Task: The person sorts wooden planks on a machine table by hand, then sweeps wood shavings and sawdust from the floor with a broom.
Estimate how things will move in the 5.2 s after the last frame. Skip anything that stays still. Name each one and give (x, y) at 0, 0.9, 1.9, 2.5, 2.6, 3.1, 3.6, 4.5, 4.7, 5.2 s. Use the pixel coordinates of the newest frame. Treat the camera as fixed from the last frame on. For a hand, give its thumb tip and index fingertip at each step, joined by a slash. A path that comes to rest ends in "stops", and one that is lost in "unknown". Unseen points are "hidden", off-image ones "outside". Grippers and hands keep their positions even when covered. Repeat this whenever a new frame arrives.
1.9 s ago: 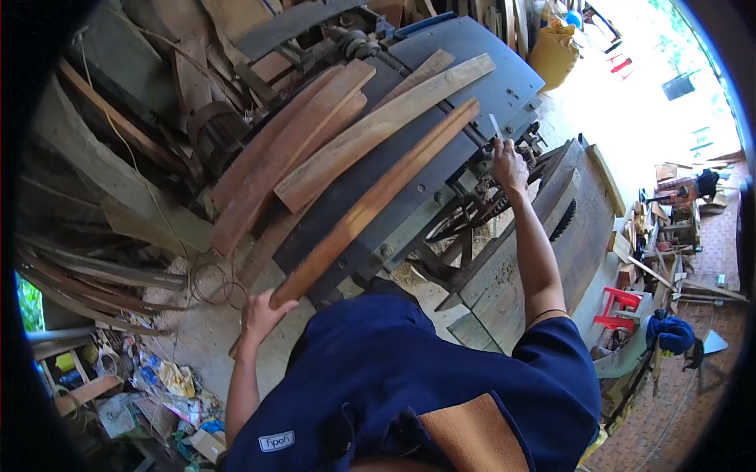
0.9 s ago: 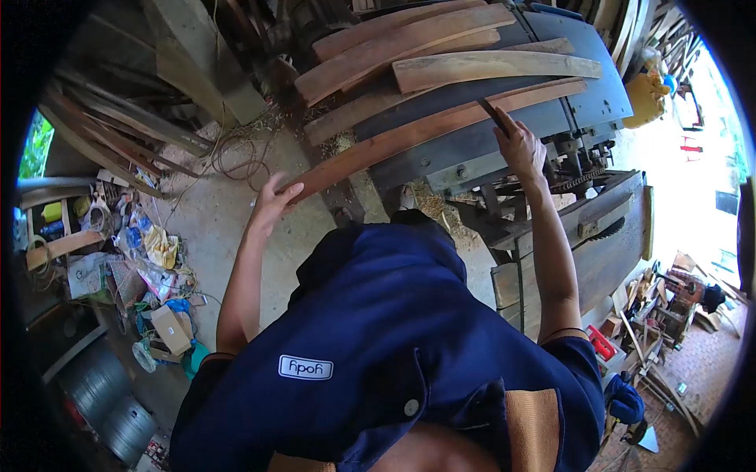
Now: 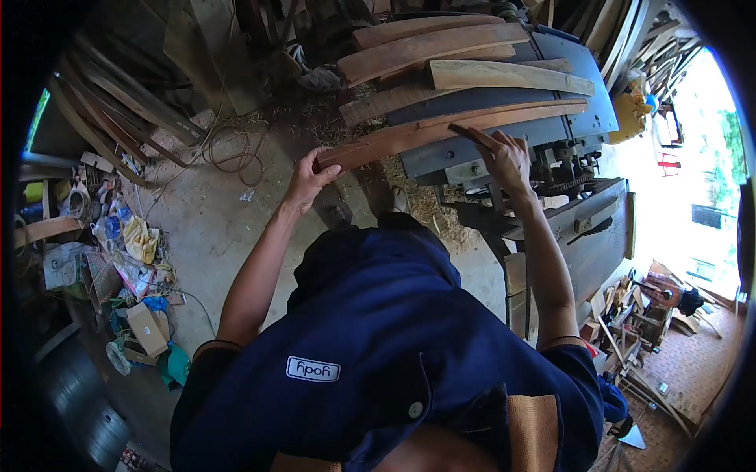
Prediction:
long reddish-brown wooden plank: (437, 127) (440, 129) (442, 128) (447, 128) (446, 129) (448, 128) (448, 132) (452, 128) (452, 129) (458, 128)
utility knife: (475, 137) (453, 113) (453, 111) (451, 116) (434, 116) (407, 119) (406, 122) (436, 117) (490, 111) (525, 110)
right hand: (486, 146)/(477, 127) (450, 122)/(428, 115) (457, 116)/(435, 108) (446, 120)/(427, 114) (432, 122)/(410, 116) (408, 127)/(385, 123) (404, 140)/(377, 129) (433, 127)/(411, 119) (487, 118)/(468, 110) (524, 117)/(508, 107)

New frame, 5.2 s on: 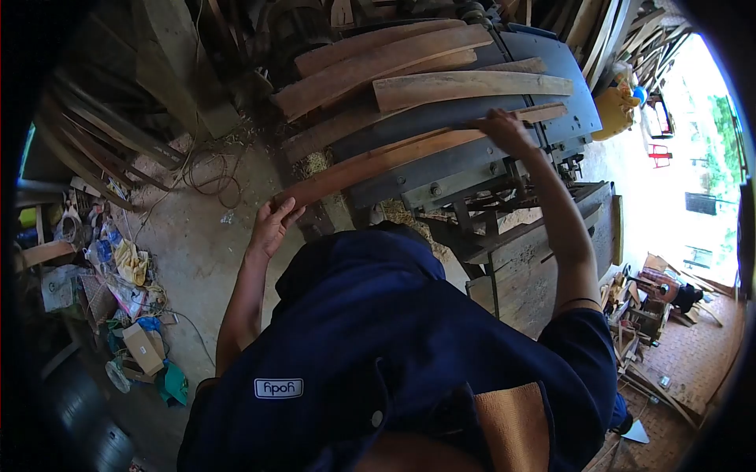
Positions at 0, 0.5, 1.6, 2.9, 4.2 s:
long reddish-brown wooden plank: (408, 151) (412, 148) (401, 152) (407, 150) (386, 160)
utility knife: (487, 122) (498, 116) (405, 134) (377, 182) (311, 219)
left hand: (290, 199)/(292, 191) (289, 194)/(289, 187) (291, 198)/(291, 190) (285, 189)/(296, 184) (282, 190)/(307, 194)
right hand: (485, 130)/(467, 120) (495, 119)/(480, 114) (404, 135)/(379, 138) (386, 193)/(364, 170) (312, 237)/(298, 213)

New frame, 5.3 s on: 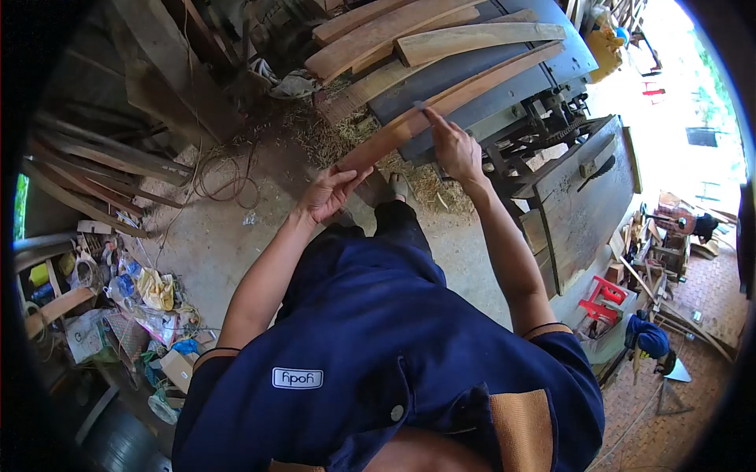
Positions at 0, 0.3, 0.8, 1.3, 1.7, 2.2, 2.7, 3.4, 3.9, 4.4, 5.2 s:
long reddish-brown wooden plank: (435, 109) (431, 112) (435, 106) (438, 102) (453, 98) (430, 107) (435, 106) (441, 102) (439, 102) (441, 100) (446, 105)
utility knife: (432, 118) (417, 115) (390, 119) (390, 150) (433, 121) (449, 115) (487, 87) (501, 84) (523, 75) (557, 68) (551, 66)
left hand: (343, 159)/(361, 155) (354, 176)/(357, 174) (355, 174)/(357, 175) (352, 157)/(356, 154) (361, 171)/(344, 149) (306, 203)/(292, 175) (341, 173)/(348, 133) (333, 174)/(345, 131) (331, 176)/(343, 130) (329, 173)/(342, 127) (370, 162)/(354, 132)
right hand: (440, 128)/(436, 107) (419, 125)/(396, 119) (395, 131)/(367, 133) (398, 160)/(369, 142) (442, 134)/(427, 109) (458, 125)/(448, 101) (488, 100)/(488, 74) (509, 96)/(508, 73) (528, 92)/(523, 70) (556, 74)/(555, 60) (553, 73)/(550, 59)

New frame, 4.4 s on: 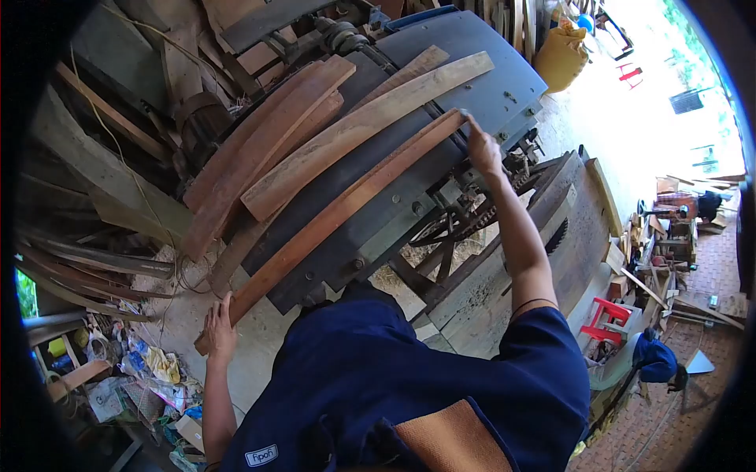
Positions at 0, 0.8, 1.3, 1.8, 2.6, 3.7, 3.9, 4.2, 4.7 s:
long reddish-brown wooden plank: (328, 219) (331, 227) (302, 252) (304, 252) (298, 256) (292, 264) (290, 265) stops
utility knife: (472, 125) (459, 129) (456, 124) (440, 130) (424, 138) (376, 175) (366, 185) (376, 175) (345, 201)
left hand: (231, 326)/(227, 292) (255, 319)/(238, 294) (220, 343)/(206, 328) (216, 345)/(203, 322) (213, 342)/(202, 319) (211, 339)/(201, 315) unknown
right hand: (472, 135)/(469, 114) (462, 140)/(457, 119) (466, 125)/(445, 123) (446, 129)/(431, 132) (431, 139)/(414, 142) (379, 177)/(357, 186) (369, 187)/(347, 194) (382, 176)/(358, 185) (354, 194)/(329, 205)

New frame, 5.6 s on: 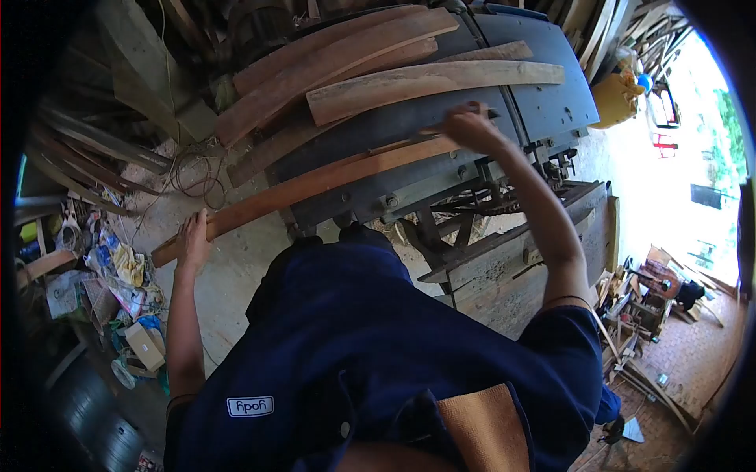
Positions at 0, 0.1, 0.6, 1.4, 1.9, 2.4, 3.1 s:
long reddish-brown wooden plank: (317, 182) (316, 181) (316, 183) (309, 196) (361, 207) (358, 156) (343, 170)
utility knife: (444, 126) (422, 129) (492, 119) (369, 190) (476, 184) (460, 196) (445, 149)
left hand: (204, 238)/(203, 211) (204, 238)/(203, 211) (208, 241)/(205, 211) (211, 253)/(205, 227) (251, 274)/(268, 264) (247, 237)/(248, 210) (246, 233)/(244, 207)
right hand: (450, 128)/(427, 129) (428, 130)/(401, 133) (494, 120)/(480, 121) (384, 199)/(363, 174) (468, 208)/(482, 181) (454, 218)/(467, 195) (442, 168)/(447, 142)

